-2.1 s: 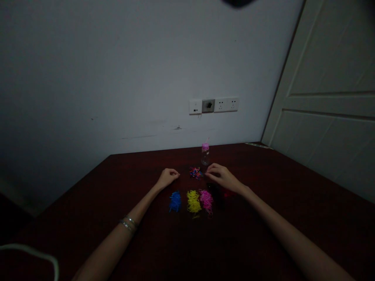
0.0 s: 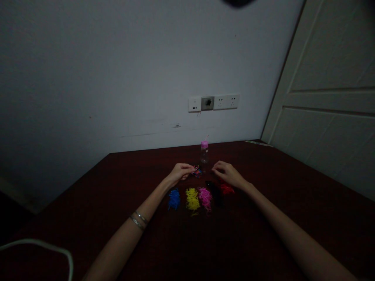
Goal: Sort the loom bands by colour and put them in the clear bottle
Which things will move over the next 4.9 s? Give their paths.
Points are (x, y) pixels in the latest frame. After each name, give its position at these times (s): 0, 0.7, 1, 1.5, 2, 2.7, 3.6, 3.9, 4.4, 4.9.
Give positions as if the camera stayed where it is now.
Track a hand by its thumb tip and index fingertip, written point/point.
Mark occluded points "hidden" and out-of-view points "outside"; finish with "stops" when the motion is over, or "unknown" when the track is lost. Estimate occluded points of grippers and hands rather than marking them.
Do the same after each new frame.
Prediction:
black loom band: (196, 169) (209, 182) (209, 182) hidden hidden hidden hidden hidden hidden hidden
left hand: (195, 170)/(195, 171) (206, 181)/(209, 182) (207, 181)/(207, 181) (181, 168)/(180, 170) (179, 168)/(178, 170) (180, 169)/(179, 171) (180, 167)/(180, 169) (192, 166)/(192, 170) (192, 169)/(192, 172) (192, 169)/(191, 165)
right hand: (214, 170)/(212, 173) (215, 169)/(214, 172) (215, 169)/(213, 171) (215, 169)/(214, 171) (209, 174)/(207, 174) (202, 174)/(201, 173) (201, 168)/(200, 167) (198, 165)/(198, 166) (196, 167)/(196, 168) (201, 166)/(201, 167)

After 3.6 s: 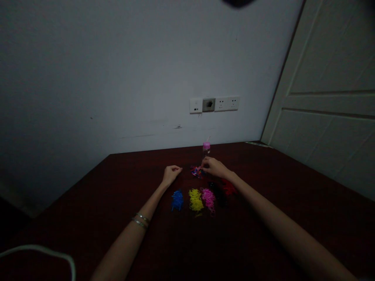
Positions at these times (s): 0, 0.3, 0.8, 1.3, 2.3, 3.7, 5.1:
yellow loom band: hidden hidden hidden (199, 167) (194, 186) hidden hidden
left hand: (182, 168)/(181, 170) (194, 167)/(194, 171) (194, 170)/(194, 173) (194, 170)/(193, 166) (186, 169)/(186, 168) (191, 175)/(190, 175) (199, 173)/(199, 172)
right hand: (203, 169)/(202, 168) (201, 166)/(200, 167) (199, 168)/(198, 169) (203, 167)/(203, 168) (198, 183)/(195, 182) (230, 170)/(228, 171) (208, 181)/(206, 181)

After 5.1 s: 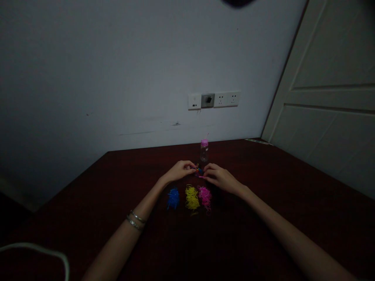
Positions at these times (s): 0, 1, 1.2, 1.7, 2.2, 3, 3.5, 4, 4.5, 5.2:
pink loom band: hidden hidden hidden hidden (192, 172) (203, 172) (202, 183) (201, 184) hidden hidden
left hand: (196, 171)/(197, 170) (184, 171)/(186, 172) (184, 172)/(185, 172) (191, 175)/(191, 174) (189, 172)/(190, 173) (201, 172)/(203, 173) (201, 183)/(200, 183) (198, 183)/(200, 185) (195, 178)/(198, 180) (188, 173)/(189, 172)
right hand: (205, 179)/(203, 179) (207, 177)/(205, 179) (211, 172)/(209, 174) (218, 169)/(217, 170) (216, 169)/(215, 171) (206, 173)/(204, 174) (212, 174)/(211, 176) (209, 176)/(209, 178) (210, 173)/(209, 175) (221, 165)/(219, 166)

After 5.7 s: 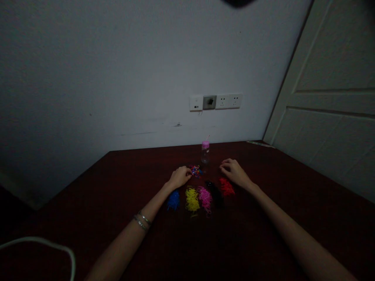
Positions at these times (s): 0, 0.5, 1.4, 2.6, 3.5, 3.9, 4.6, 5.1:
small bunch of pink loom bands: hidden hidden (192, 166) (193, 163) (205, 191) (204, 190) hidden hidden
left hand: (190, 176)/(192, 174) (193, 174)/(192, 174) (190, 163)/(192, 165) (190, 159)/(193, 162) (204, 191)/(205, 192) (204, 188)/(204, 190) (182, 164)/(183, 167) (182, 164)/(182, 168)
right hand: (221, 168)/(219, 169) (221, 169)/(219, 171) (209, 169)/(206, 167) (200, 167)/(199, 167) (208, 164)/(206, 165) (208, 165)/(206, 165) (205, 170)/(202, 170) (198, 172)/(196, 170)

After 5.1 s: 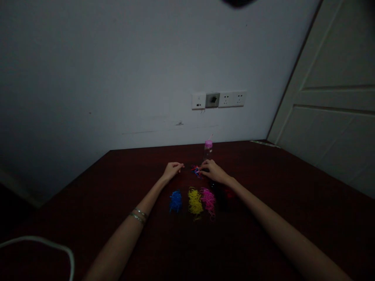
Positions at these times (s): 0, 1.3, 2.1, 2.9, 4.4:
yellow loom band: (199, 172) (207, 172) (205, 186) hidden hidden
left hand: (184, 164)/(184, 168) (183, 163)/(184, 168) (184, 164)/(184, 168) (184, 166)/(185, 169) (190, 171)/(191, 170)
right hand: (200, 172)/(198, 170) (212, 171)/(211, 173) (208, 186)/(207, 188) (231, 169)/(229, 170) (230, 170)/(227, 170)

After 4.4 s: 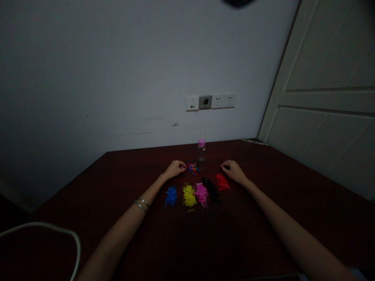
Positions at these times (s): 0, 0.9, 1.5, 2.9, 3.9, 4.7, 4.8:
black loom band: hidden (187, 168) (186, 160) (204, 176) hidden hidden hidden
left hand: (185, 169)/(187, 169) (185, 168)/(187, 169) (184, 159)/(184, 159) (201, 175)/(204, 175) (174, 162)/(176, 163) stops
right hand: (223, 167)/(220, 168) (223, 167)/(220, 168) (223, 167)/(220, 168) (222, 168)/(220, 168) (201, 194)/(197, 194) (203, 189)/(200, 192) (205, 184)/(201, 187)

